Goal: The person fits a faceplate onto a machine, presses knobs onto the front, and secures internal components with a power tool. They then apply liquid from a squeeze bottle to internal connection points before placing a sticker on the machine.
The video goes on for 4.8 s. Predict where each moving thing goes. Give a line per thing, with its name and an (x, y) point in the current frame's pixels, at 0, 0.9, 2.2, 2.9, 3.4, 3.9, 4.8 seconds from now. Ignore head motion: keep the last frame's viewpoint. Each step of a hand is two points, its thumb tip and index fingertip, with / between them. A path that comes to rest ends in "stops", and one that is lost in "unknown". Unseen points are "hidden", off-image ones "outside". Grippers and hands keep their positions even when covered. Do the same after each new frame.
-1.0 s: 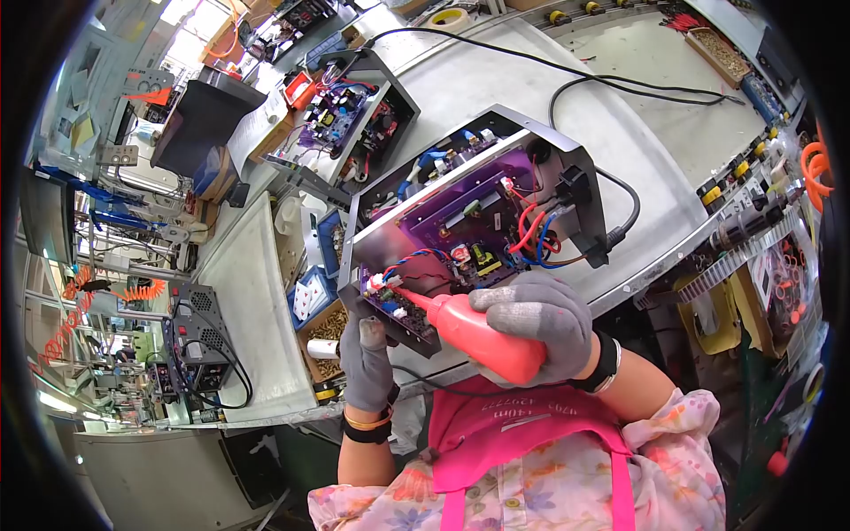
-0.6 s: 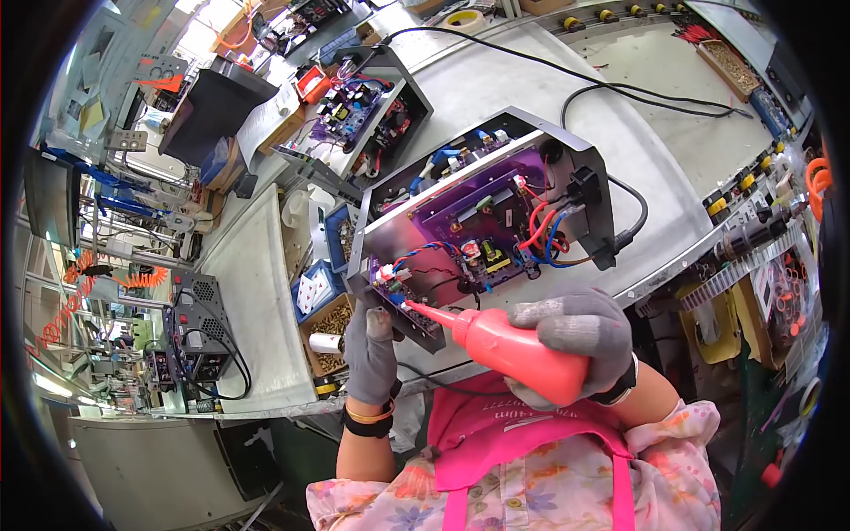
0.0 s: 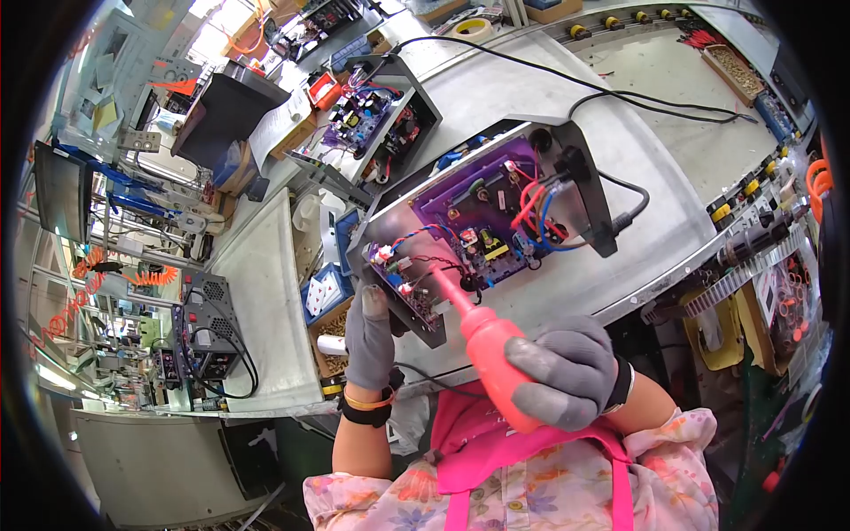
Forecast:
red squeeze bottle: (497, 356) (452, 250) (429, 294) (781, 358) (762, 406) (719, 475) (719, 475)
open gray machine with purple circuit boards: (481, 223) (450, 171) stops
curled white sticker sheet with red triangles: (332, 345) (332, 345) (332, 345) (332, 345) (332, 345) (347, 337) (396, 336)
left hand: (365, 287)/(398, 265) (333, 197)/(374, 191) (289, 336)/(298, 343) (343, 347)/(331, 334) (355, 352)/(324, 330) (357, 349)/(342, 332) (422, 344)/(406, 317)
right hand: (511, 392)/(514, 387) (459, 283)/(461, 244) (468, 297)/(448, 279) (807, 364)/(808, 349) (784, 403)/(787, 404) (688, 321)/(692, 311) (431, 334)/(419, 309)

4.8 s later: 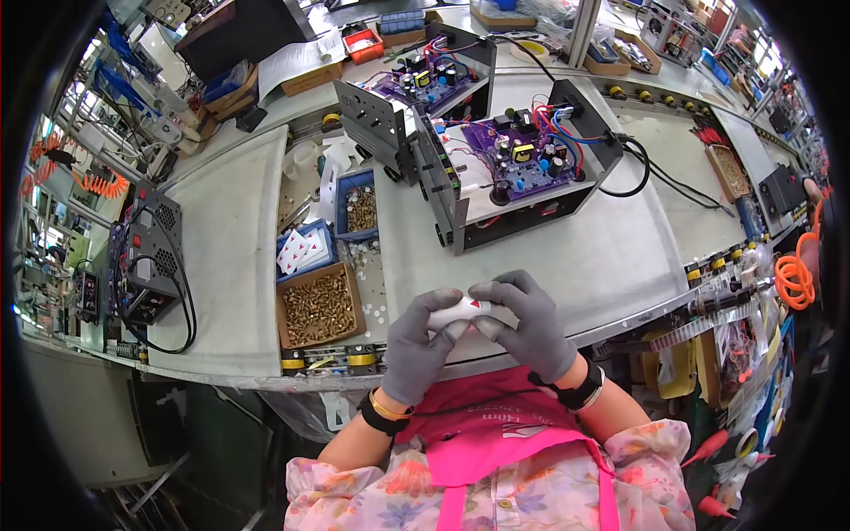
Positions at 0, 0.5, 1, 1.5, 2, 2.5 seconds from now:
curled white sticker sheet with red triangles: (460, 312) (463, 326) (461, 337) (408, 370) (339, 428) (333, 426)
left hand: (466, 327)/(451, 295) (470, 329)/(461, 306) (463, 348)/(445, 302) (409, 367)/(393, 335) (316, 409)/(319, 407) (313, 405)/(306, 400)
right hand: (484, 317)/(481, 288) (487, 329)/(480, 315) (523, 143)/(526, 141) (525, 111)/(525, 106) (442, 399)/(435, 396) (443, 408)/(435, 406)

